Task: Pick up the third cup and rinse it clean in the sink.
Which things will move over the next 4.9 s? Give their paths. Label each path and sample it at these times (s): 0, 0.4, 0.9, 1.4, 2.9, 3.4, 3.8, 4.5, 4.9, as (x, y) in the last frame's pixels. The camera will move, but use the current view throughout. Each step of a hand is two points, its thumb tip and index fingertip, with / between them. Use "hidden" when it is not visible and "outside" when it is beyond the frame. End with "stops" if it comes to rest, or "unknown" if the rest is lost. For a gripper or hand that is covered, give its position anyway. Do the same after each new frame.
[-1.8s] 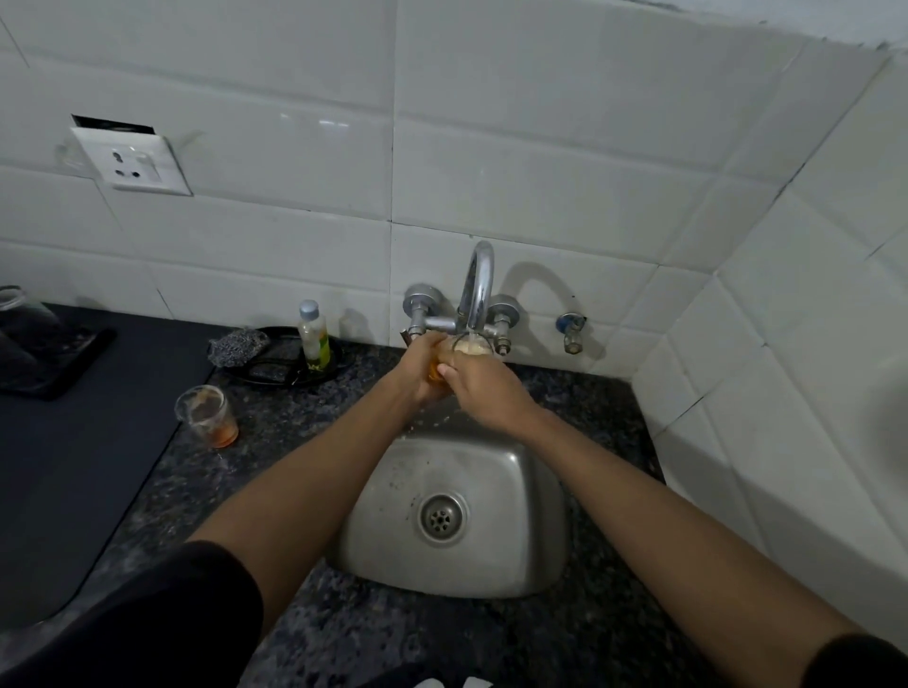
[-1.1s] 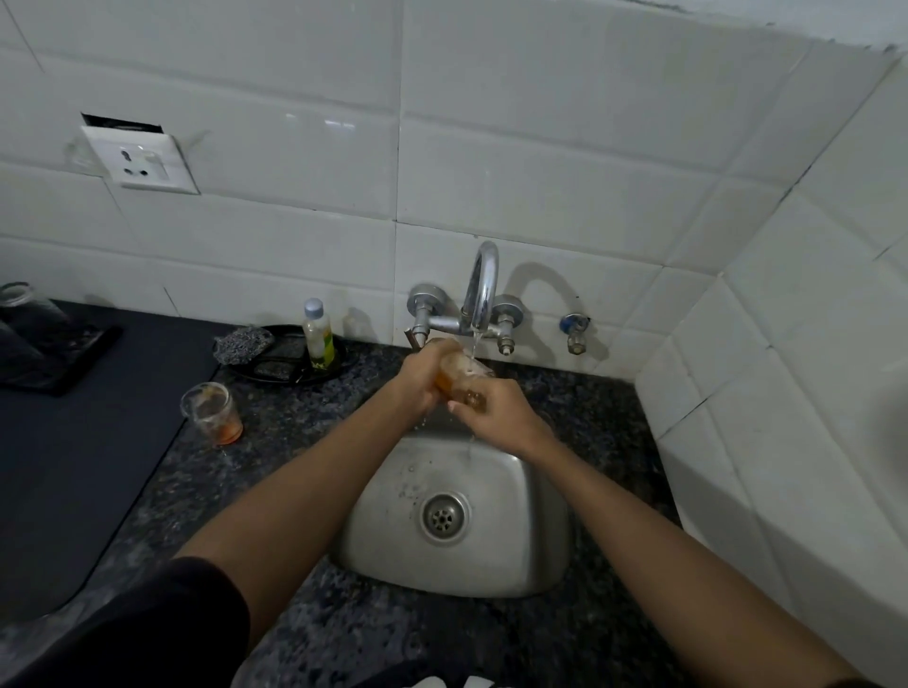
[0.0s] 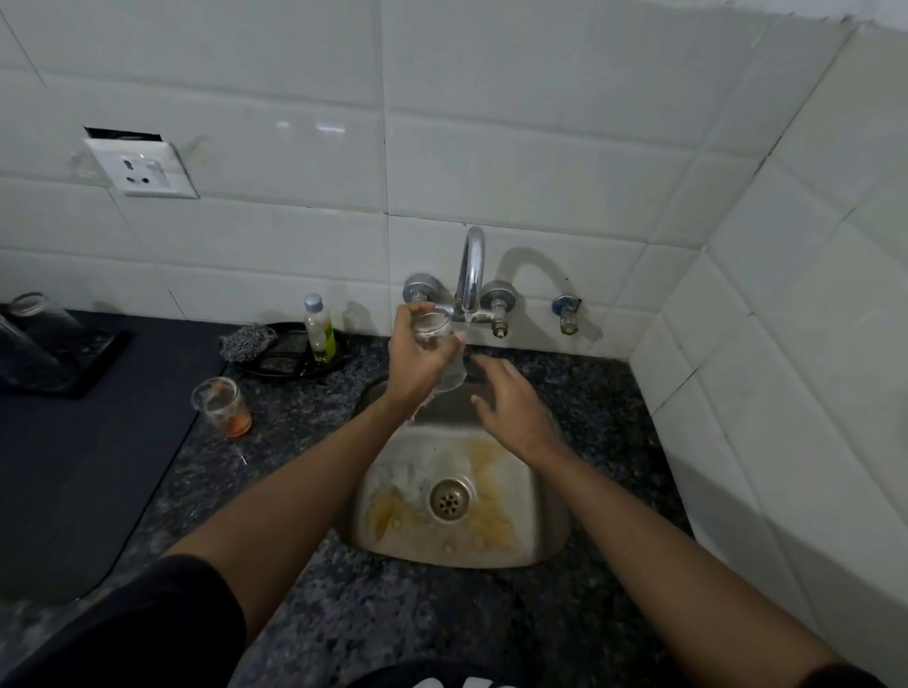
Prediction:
clear drinking glass: (440, 348) (446, 355) (452, 355) (453, 351) (455, 346) (459, 356) (464, 359) (482, 354) (483, 359)
left hand: (461, 338)/(434, 314) (445, 312)/(457, 329) (457, 317)/(466, 333) (446, 319)/(466, 335) (448, 307)/(462, 325) (466, 317)/(472, 335) (465, 325)/(469, 339) (466, 355)/(475, 324) (461, 371)/(475, 332)
right hand: (475, 399)/(476, 358) (460, 361)/(447, 323) (458, 351)/(450, 324) (473, 341)/(463, 323) (473, 334)/(464, 334) (474, 347)/(469, 329) (474, 350)/(469, 330) (472, 366)/(495, 342) (464, 375)/(484, 340)

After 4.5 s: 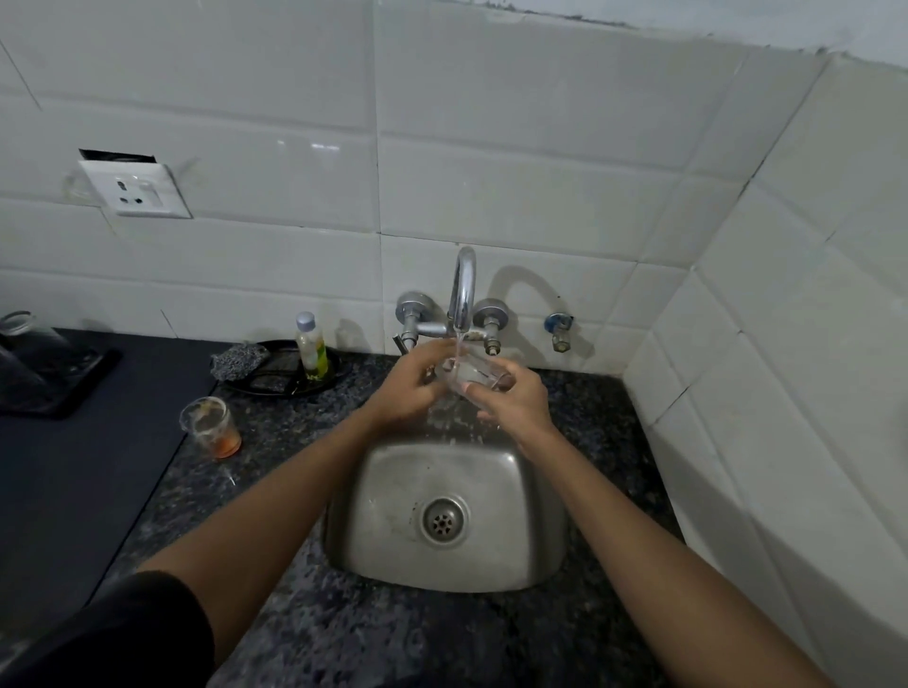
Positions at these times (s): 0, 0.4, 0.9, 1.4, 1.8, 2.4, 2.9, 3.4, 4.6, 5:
clear drinking glass: (474, 373) (475, 378) (467, 383) (462, 375) (460, 374) (462, 369) (459, 372) (465, 369) (446, 370) (446, 381)
left hand: (458, 374)/(467, 343) (453, 390)/(467, 351) (455, 388)/(466, 354) (456, 393)/(468, 350) (458, 388)/(457, 356) (461, 390)/(462, 355) (459, 388)/(463, 352) (466, 398)/(465, 361) (430, 371)/(456, 381) (428, 380)/(441, 387)
right hand: (464, 385)/(488, 360) (455, 395)/(476, 359) (450, 380)/(470, 363) (451, 396)/(461, 350) (453, 396)/(462, 347) (448, 390)/(465, 348) (448, 393)/(458, 349) (442, 378)/(465, 351) (437, 384)/(447, 397) (426, 397)/(434, 407)

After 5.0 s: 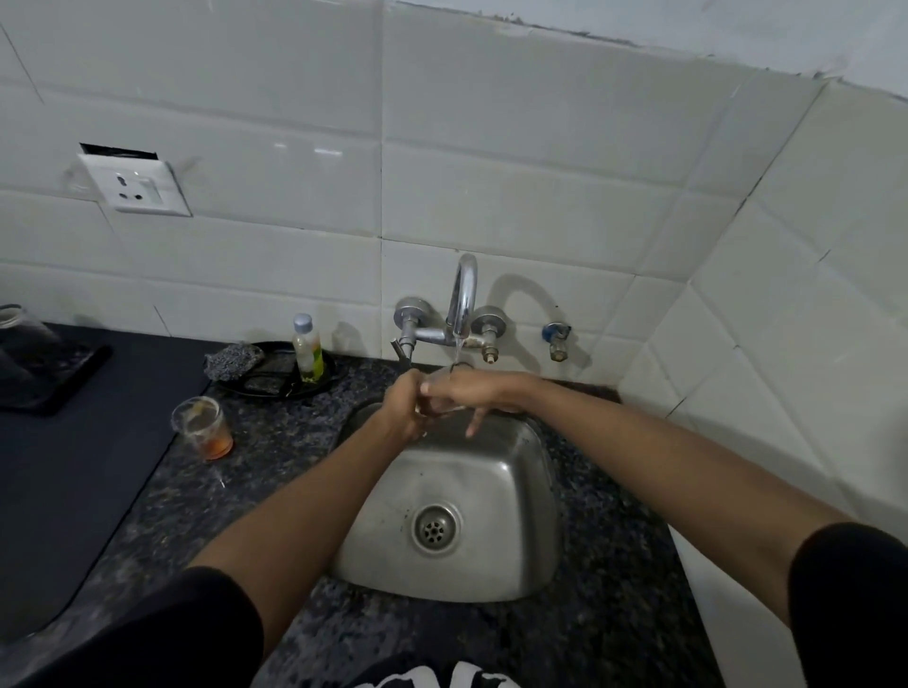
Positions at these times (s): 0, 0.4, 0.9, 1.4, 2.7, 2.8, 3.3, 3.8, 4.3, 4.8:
clear drinking glass: (444, 386) (440, 384) (445, 386) (446, 384) (448, 393) (450, 393) (442, 398) (444, 391) (447, 407) (441, 419)
left hand: (426, 385)/(438, 393) (425, 378)/(445, 384) (435, 378)/(459, 385) (436, 374)/(455, 382) (431, 382)/(451, 395) (434, 383)/(453, 396) (431, 379)/(456, 392) (422, 384)/(449, 386) (442, 373)/(434, 386) (411, 345)/(408, 354)
right hand: (424, 402)/(431, 412) (427, 409)/(429, 413) (437, 406)/(447, 417) (444, 406)/(455, 409) (454, 419)/(455, 415) (444, 418)/(452, 418) (454, 419)/(447, 417) (428, 392)/(453, 374) (431, 422)/(451, 427) (427, 424)/(445, 410)

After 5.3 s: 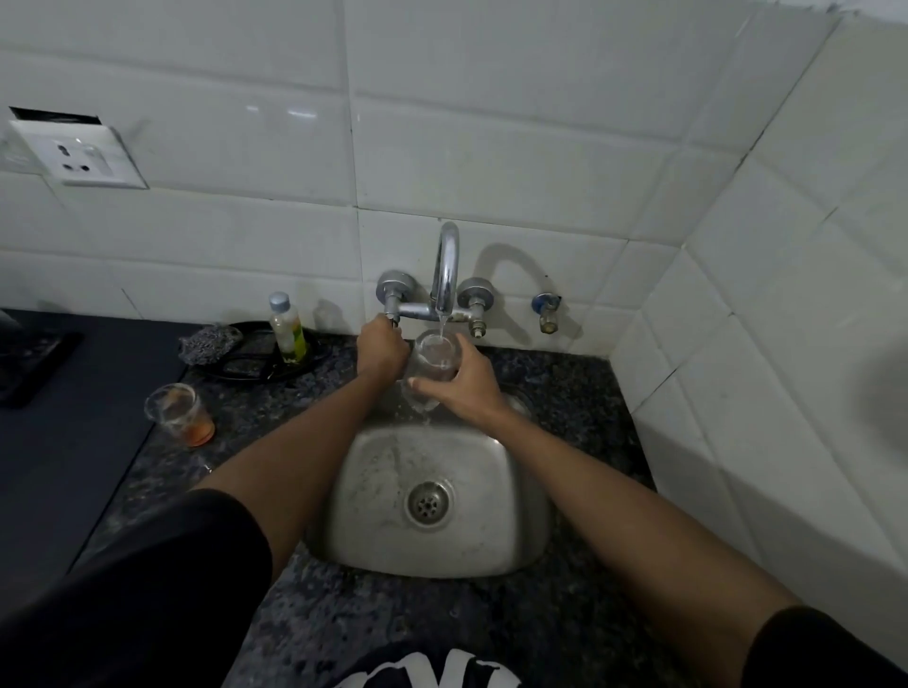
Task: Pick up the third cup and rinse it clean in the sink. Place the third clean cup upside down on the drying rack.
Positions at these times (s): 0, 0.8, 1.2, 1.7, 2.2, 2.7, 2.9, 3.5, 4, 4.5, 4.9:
clear drinking glass: (431, 367) (439, 366) (452, 352) (455, 367) (456, 374) (454, 388) (449, 392) (244, 375) (20, 320) (13, 315) (0, 321)
left hand: (393, 330)/(389, 333) (393, 339)/(390, 335) (400, 356)/(386, 341) (403, 367)/(382, 341) (408, 373)/(383, 344) (403, 383)/(374, 344) (403, 383)/(372, 342) (170, 406)/(151, 385) (28, 416)/outside (17, 407)/outside (17, 407)/outside
right hand: (412, 384)/(433, 346) (416, 382)/(438, 340) (422, 366)/(455, 331) (428, 376)/(457, 342) (424, 389)/(457, 350) (424, 408)/(454, 368) (419, 408)/(450, 369) (212, 389)/(251, 356) outside/(34, 308) outside/(24, 308) outside/(14, 313)

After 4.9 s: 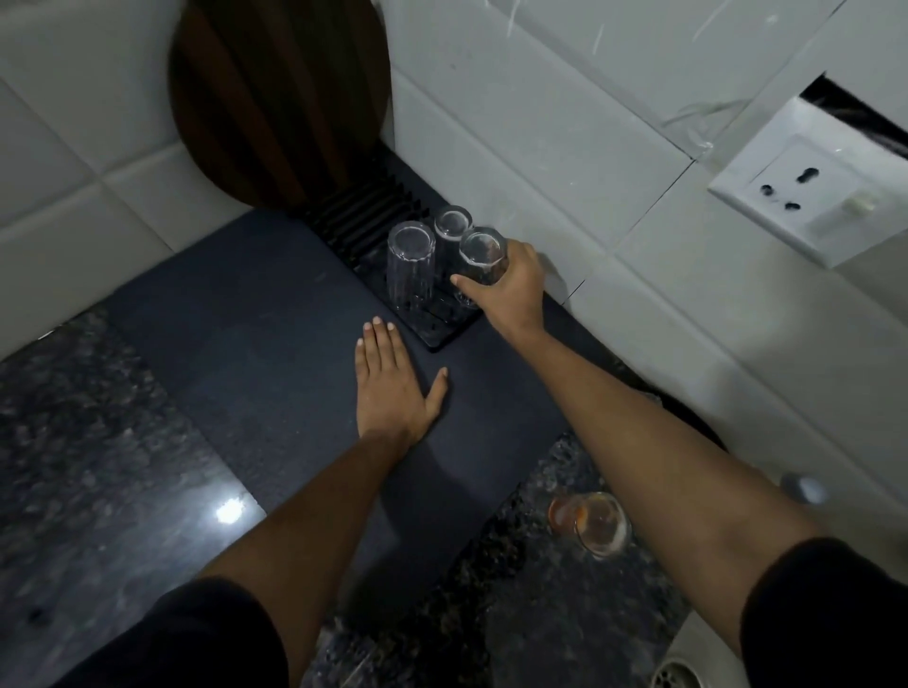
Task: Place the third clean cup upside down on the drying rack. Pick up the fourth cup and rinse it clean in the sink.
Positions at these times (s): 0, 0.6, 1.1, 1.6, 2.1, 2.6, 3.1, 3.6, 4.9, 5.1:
clear drinking glass: (589, 519) (589, 519) (589, 519) (618, 542) outside outside outside outside outside outside
left hand: (440, 366)/(384, 329) (441, 369)/(385, 331) (467, 436)/(422, 388) (541, 545)/(511, 477) outside/(824, 638) outside outside outside outside outside
right hand: (454, 281)/(487, 259) (456, 291)/(497, 255) (551, 499)/(591, 440) (587, 561)/(632, 525) outside outside outside outside outside outside

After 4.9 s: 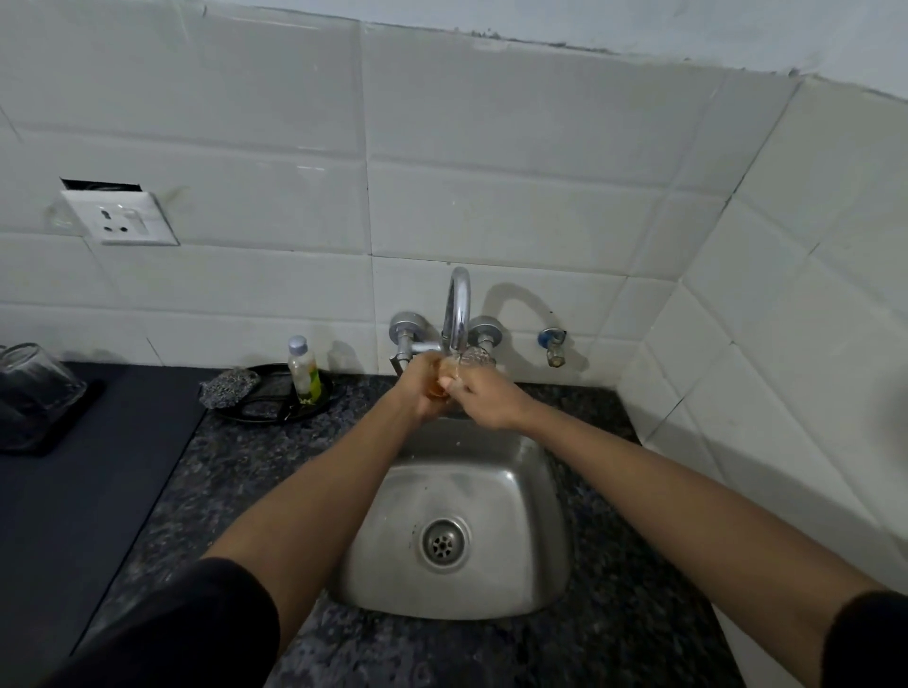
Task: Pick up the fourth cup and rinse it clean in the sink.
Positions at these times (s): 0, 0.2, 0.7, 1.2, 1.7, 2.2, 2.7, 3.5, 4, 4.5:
clear drinking glass: (454, 376) (454, 373) (450, 377) (443, 375) (446, 375) (447, 379) (449, 381) (444, 396) (440, 403) (446, 398)
left hand: (445, 363)/(461, 373) (444, 360)/(462, 368) (436, 362)/(459, 375) (434, 348)/(458, 369) (437, 353)/(468, 369) (450, 358)/(468, 371) (446, 357)/(466, 370) (445, 376)/(431, 355) (431, 370)/(442, 386) (438, 368)/(448, 380)
right hand: (446, 380)/(447, 385) (451, 393)/(449, 394) (439, 392)/(439, 400) (445, 400)/(445, 402) (435, 387)/(437, 396) (452, 404)/(449, 401) (437, 380)/(426, 380) (472, 411)/(469, 412) (447, 411)/(433, 380) (462, 390)/(454, 398)

